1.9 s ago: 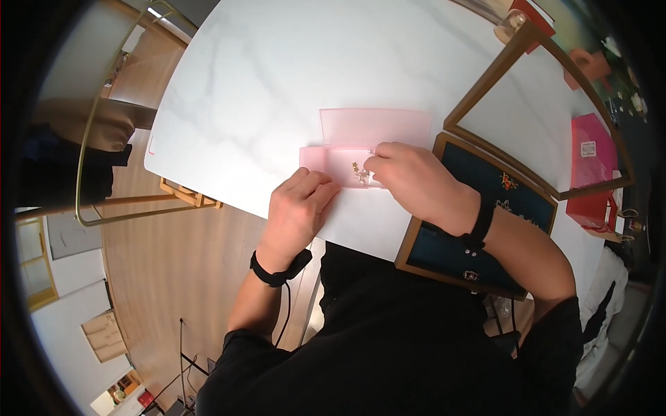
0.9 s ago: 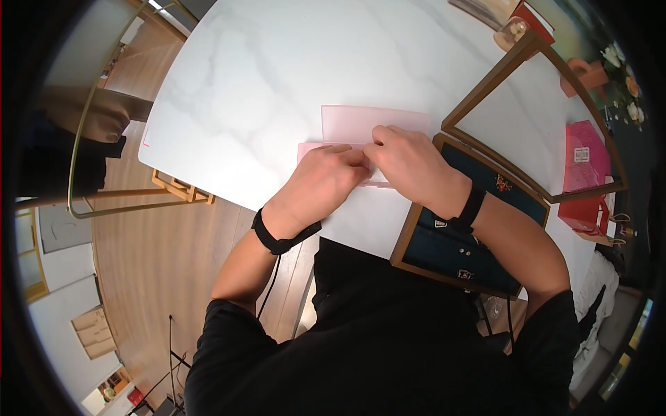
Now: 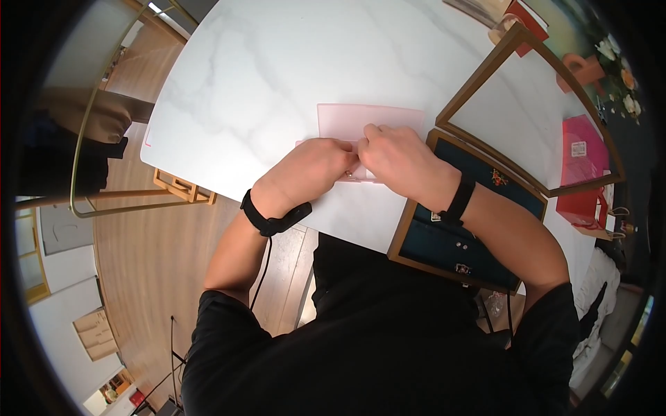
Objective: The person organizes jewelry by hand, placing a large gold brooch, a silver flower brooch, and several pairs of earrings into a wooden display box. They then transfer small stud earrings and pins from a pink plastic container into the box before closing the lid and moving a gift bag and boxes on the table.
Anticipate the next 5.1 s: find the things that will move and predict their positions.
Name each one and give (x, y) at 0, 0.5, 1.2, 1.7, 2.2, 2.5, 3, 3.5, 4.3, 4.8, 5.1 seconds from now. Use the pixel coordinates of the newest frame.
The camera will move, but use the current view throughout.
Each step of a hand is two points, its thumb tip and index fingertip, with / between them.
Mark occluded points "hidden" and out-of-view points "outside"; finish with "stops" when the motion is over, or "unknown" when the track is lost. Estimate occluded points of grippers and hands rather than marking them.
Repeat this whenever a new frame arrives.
small crystal stud earring: hidden (353, 154) (351, 152) (350, 148) (427, 229) (473, 259) (472, 250) (469, 249) hidden hidden hidden
small crystal stud earring: hidden (360, 145) (384, 149) (453, 170) (504, 255) (486, 260) (482, 253) (479, 253) hidden hidden hidden
left hand: (346, 172)/(348, 166) (343, 168)/(340, 165) (343, 153)/(349, 147) (341, 150)/(345, 144) (424, 231)/(427, 223) (466, 262)/(477, 256) (465, 251)/(475, 247) stops
right hand: (377, 159)/(379, 157) (374, 152)/(372, 150) (391, 155)/(388, 150) (458, 177)/(455, 172) (501, 257)/(504, 249) (482, 263)/(483, 257) (478, 255)/(479, 248) (476, 255)/(477, 251) (477, 260)/(480, 254) (477, 259)/(481, 260) (477, 260)/(480, 261)

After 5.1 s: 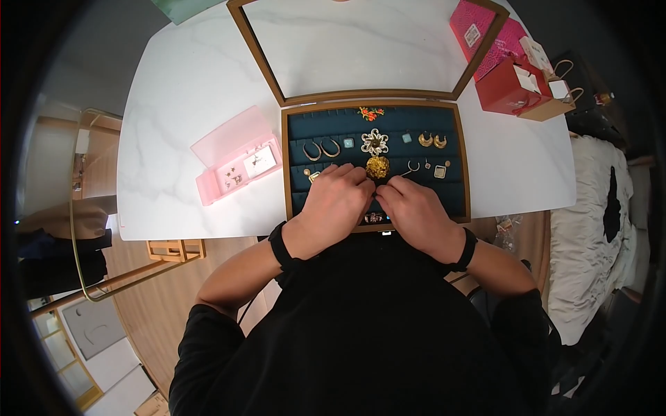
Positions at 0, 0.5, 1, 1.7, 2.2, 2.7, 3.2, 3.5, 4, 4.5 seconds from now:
round gold stud earring: hidden hidden hidden hidden (237, 179) (255, 154) (263, 152) (257, 163) (294, 193) (365, 215)
left hand: (365, 198)/(366, 192) (346, 197)/(348, 185) (192, 164)/(198, 171) (215, 200)/(209, 193) (212, 200)/(207, 193) (213, 188)/(214, 180) (222, 187)/(223, 181) (225, 183)/(222, 173) (287, 196)/(284, 188) (358, 220)/(361, 207)
right hand: (383, 202)/(388, 201) (390, 206)/(394, 199) (301, 170)/(302, 163) (264, 161)/(261, 162) (243, 176)/(245, 174) (259, 151)/(261, 150) (269, 153)/(264, 148) (258, 161)/(259, 163) (297, 197)/(296, 195) (370, 223)/(369, 214)

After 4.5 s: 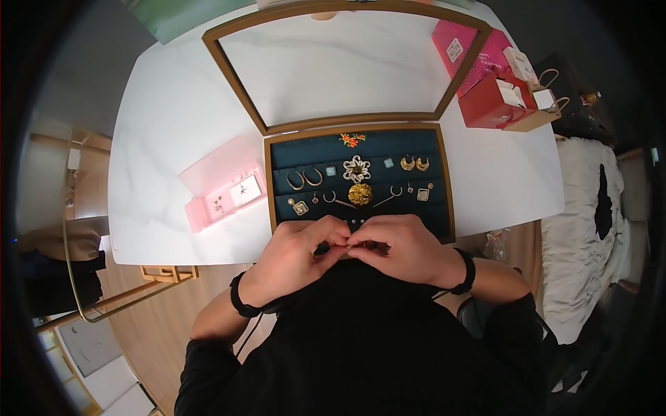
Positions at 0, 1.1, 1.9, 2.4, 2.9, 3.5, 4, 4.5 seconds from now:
round gold stud earring: (348, 245) (439, 182) (384, 192) (377, 189) stops
left hand: (341, 250)/(343, 238) (265, 226)/(259, 221) stops
right hand: (352, 253)/(351, 244) (443, 186)/(444, 178) (389, 200)/(390, 191) (381, 195)/(385, 189) (379, 195)/(386, 190) (378, 195)/(386, 190) (380, 191)/(383, 188) (380, 191)/(380, 185)

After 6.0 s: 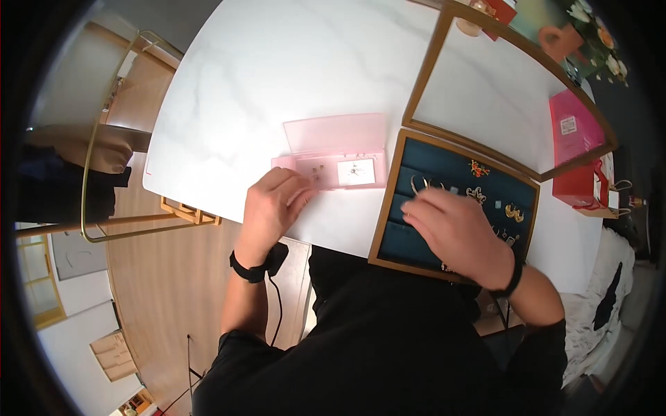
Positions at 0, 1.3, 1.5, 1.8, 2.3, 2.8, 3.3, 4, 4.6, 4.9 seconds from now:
gold star stud earring: hidden (313, 159) (314, 161) (332, 191) (412, 249) (419, 250) (427, 242) (426, 239) (430, 232) (431, 234)
gold star stud earring: hidden (319, 158) (324, 159) (376, 179) (466, 239) (475, 254) (457, 253) stops
left hand: (307, 190)/(305, 182) (301, 173)/(302, 173) (301, 168)/(303, 165) (317, 197)/(316, 196) (404, 251)/(406, 248) (412, 250)/(416, 245) (419, 239)/(425, 239) (418, 238)/(426, 237) (421, 236)/(429, 229) (424, 235)/(429, 230)
right hand: (411, 221)/(414, 211) (337, 167)/(332, 166) (338, 161)/(335, 160) (383, 182)/(386, 178) (471, 241)/(469, 240) (476, 257)/(477, 251) (461, 256)/(459, 248) (462, 259)/(458, 252) (464, 261)/(461, 254) unknown

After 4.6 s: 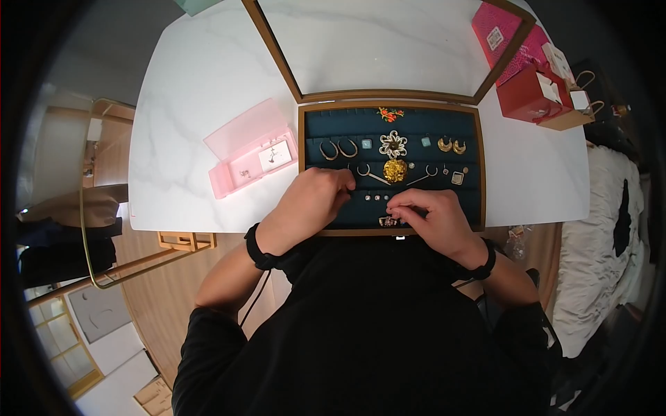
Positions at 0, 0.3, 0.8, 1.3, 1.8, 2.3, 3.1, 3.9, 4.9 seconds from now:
gold star stud earring: (387, 208) (386, 207) (385, 206) (378, 204) (356, 194) (358, 194) (358, 196) hidden hidden
left hand: (343, 197)/(348, 188) (346, 196)/(349, 189) (339, 201)/(345, 192) (341, 199)/(346, 193) (326, 199)/(332, 187) (320, 204)/(320, 193) (322, 205)/(319, 193) (234, 184)/(232, 178) (234, 175)/(235, 167)

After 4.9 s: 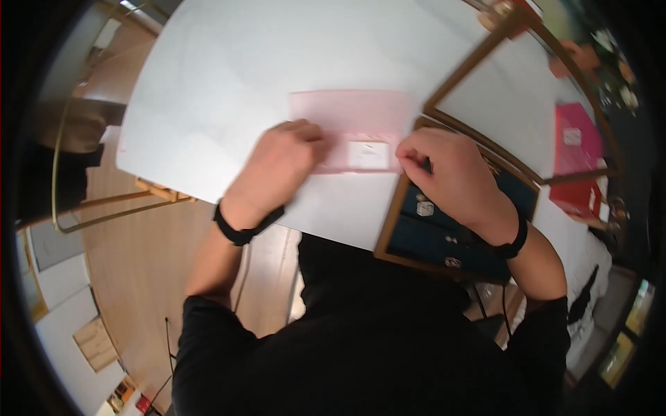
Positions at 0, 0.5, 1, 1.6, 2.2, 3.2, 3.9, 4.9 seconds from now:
tiny metal stud earring: (398, 155) (497, 217) (490, 245) (481, 254) (476, 253) (481, 262) (489, 263) (493, 267)
tiny metal stud earring: hidden hidden (335, 154) (414, 233) (446, 265) (475, 267) (478, 250) (465, 244)
left hand: (314, 157)/(320, 148) (325, 154)/(327, 150) (324, 151)/(328, 148) (403, 234)/(411, 230) (437, 270)/(443, 264) (468, 267)/(475, 265) (474, 248)/(480, 246) (463, 239)/(467, 239)
right hand: (409, 159)/(407, 157) (500, 223)/(500, 218) (493, 248)/(494, 243) (484, 258)/(485, 253) (479, 260)/(479, 251) (483, 266)/(482, 260) (490, 269)/(490, 263) (495, 272)/(496, 267)

